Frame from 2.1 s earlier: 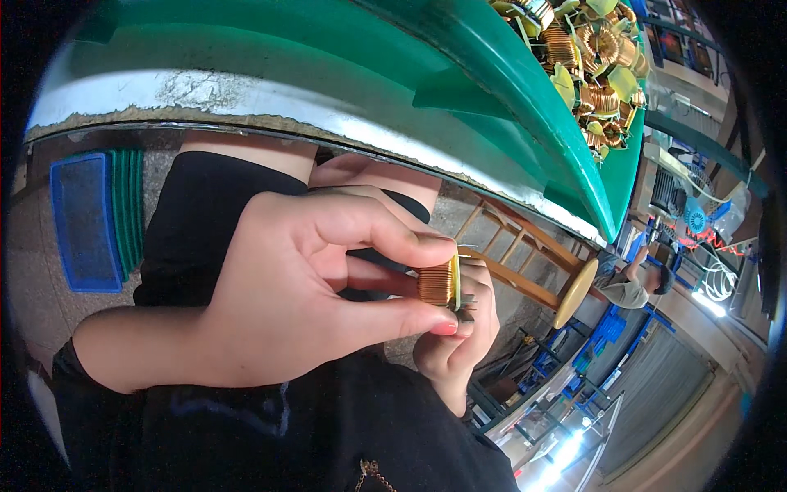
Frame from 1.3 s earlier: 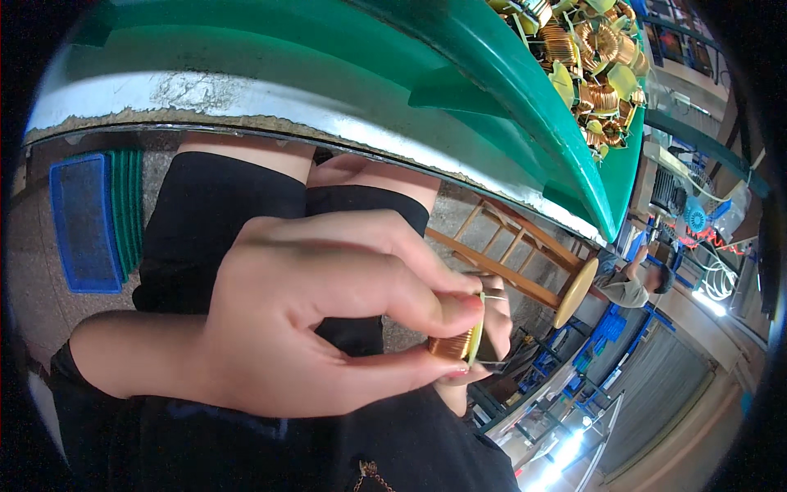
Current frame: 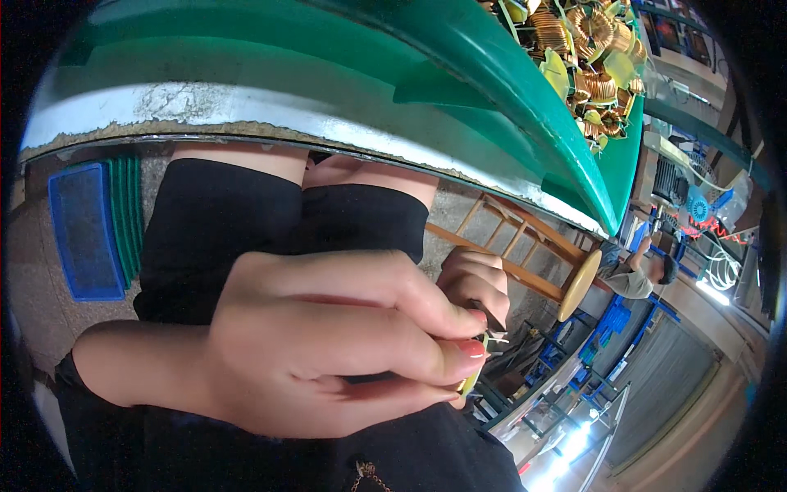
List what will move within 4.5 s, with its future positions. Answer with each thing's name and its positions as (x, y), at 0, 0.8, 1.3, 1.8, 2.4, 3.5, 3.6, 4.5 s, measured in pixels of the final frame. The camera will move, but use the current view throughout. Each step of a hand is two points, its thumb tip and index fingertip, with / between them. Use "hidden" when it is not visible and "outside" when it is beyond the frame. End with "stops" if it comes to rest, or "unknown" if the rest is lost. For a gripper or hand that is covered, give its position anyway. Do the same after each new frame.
copper toroid coil with yellow base: (471, 369) (509, 313) hidden hidden hidden hidden hidden hidden
copper toroid coil with yellow base: hidden hidden hidden hidden hidden (421, 407) (416, 389) hidden
small metal pliers: (489, 330) (514, 253) (481, 254) (439, 240) (411, 226) (388, 238) (382, 236) hidden
left hand: (446, 385)/(461, 371) (478, 352)/(496, 298) unknown
right hand: (468, 343)/(445, 292) (464, 250)/(450, 239) (491, 271)/(455, 257) (439, 261)/(430, 246) (412, 251)/(415, 235) (394, 261)/(396, 250) (390, 265)/(391, 254) (467, 314)/(418, 294)

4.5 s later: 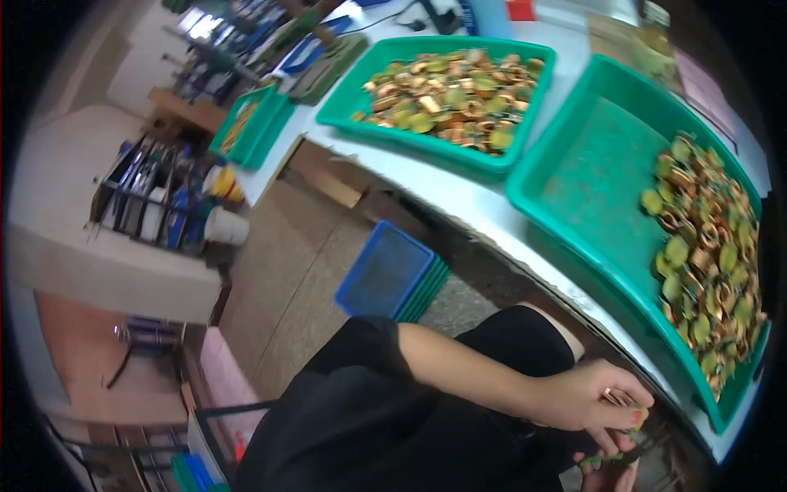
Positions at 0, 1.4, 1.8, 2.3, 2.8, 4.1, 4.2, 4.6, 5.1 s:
copper toroid coil with yellow base: hidden (604, 403) (602, 411) (600, 410) (604, 406) (609, 403) (610, 402) (602, 404) (612, 382)
small metal pliers: hidden (606, 430) (607, 427) (605, 423) (605, 419) (608, 413) (608, 412) (606, 413) (638, 428)
left hand: (620, 428)/(642, 405) (583, 428)/(622, 381) (578, 433)/(620, 393) (583, 429)/(618, 390) (590, 425)/(617, 391) (614, 385)/(617, 388) (613, 391)/(618, 387) (594, 424)/(615, 388) (596, 415)/(620, 373)
right hand: (620, 443)/(603, 422) (595, 439)/(606, 426) (593, 435)/(603, 425) (593, 432)/(602, 423) (595, 423)/(608, 419) (601, 418)/(614, 413) (601, 418)/(613, 414) (600, 417)/(613, 417) (601, 424)/(614, 420)

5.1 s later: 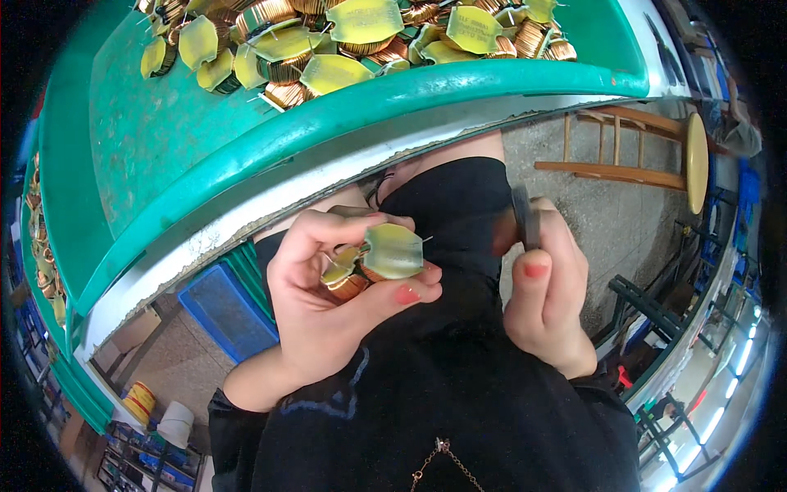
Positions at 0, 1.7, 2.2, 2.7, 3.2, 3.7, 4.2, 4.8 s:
copper toroid coil with yellow base: (344, 272) (353, 286) (352, 286) (357, 288) (358, 292) (378, 276) (381, 272) (391, 273)
copper toroid coil with yellow base: (391, 252) (406, 278) (413, 278) (420, 279) (421, 277) (438, 250) (434, 259) (444, 257)
small metal pliers: (526, 221) (467, 255) (469, 248) (467, 255) (470, 249) (519, 223) (504, 224) (523, 220)
left hand: (420, 313)/(383, 233) (387, 296)/(402, 249) (388, 288)/(413, 264) (393, 292)/(425, 266) (432, 322)/(412, 241) (440, 298)/(410, 223) (441, 310)/(416, 241) (450, 308)/(428, 245)
right hand: (462, 277)/(479, 247) (475, 275)/(477, 254) (472, 272)/(474, 253) (465, 276)/(471, 255) (459, 270)/(475, 248) (480, 251)/(496, 232) (472, 250)/(493, 228) (487, 251)/(496, 216)

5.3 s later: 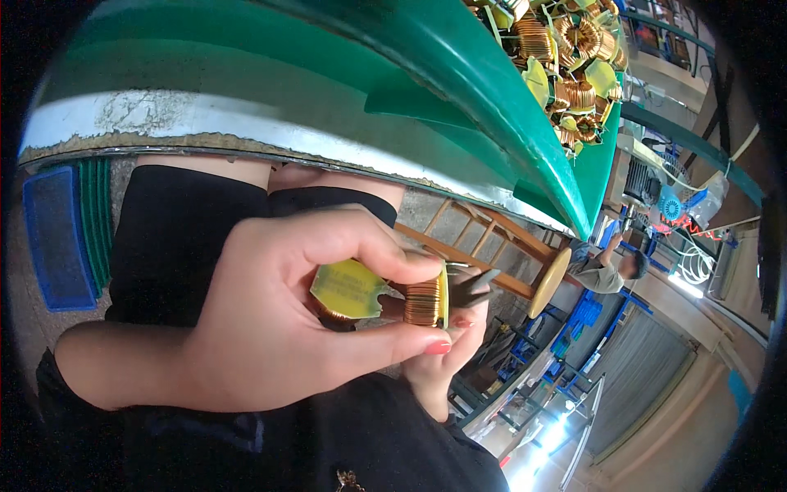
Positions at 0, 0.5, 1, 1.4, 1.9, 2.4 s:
copper toroid coil with yellow base: (347, 292) (340, 294) (338, 300) (337, 305) (338, 319) (342, 343)
copper toroid coil with yellow base: (427, 298) (420, 302) (420, 307) (419, 312) (426, 323) (428, 340)
small metal pliers: (469, 290) (445, 339) (449, 343) (446, 342) (470, 345) (450, 360)
right hand: (434, 302)/(422, 279) (408, 341)/(414, 283) (429, 347)/(413, 295) (434, 349)/(415, 303) (441, 346)/(417, 308) (428, 341)/(422, 312)

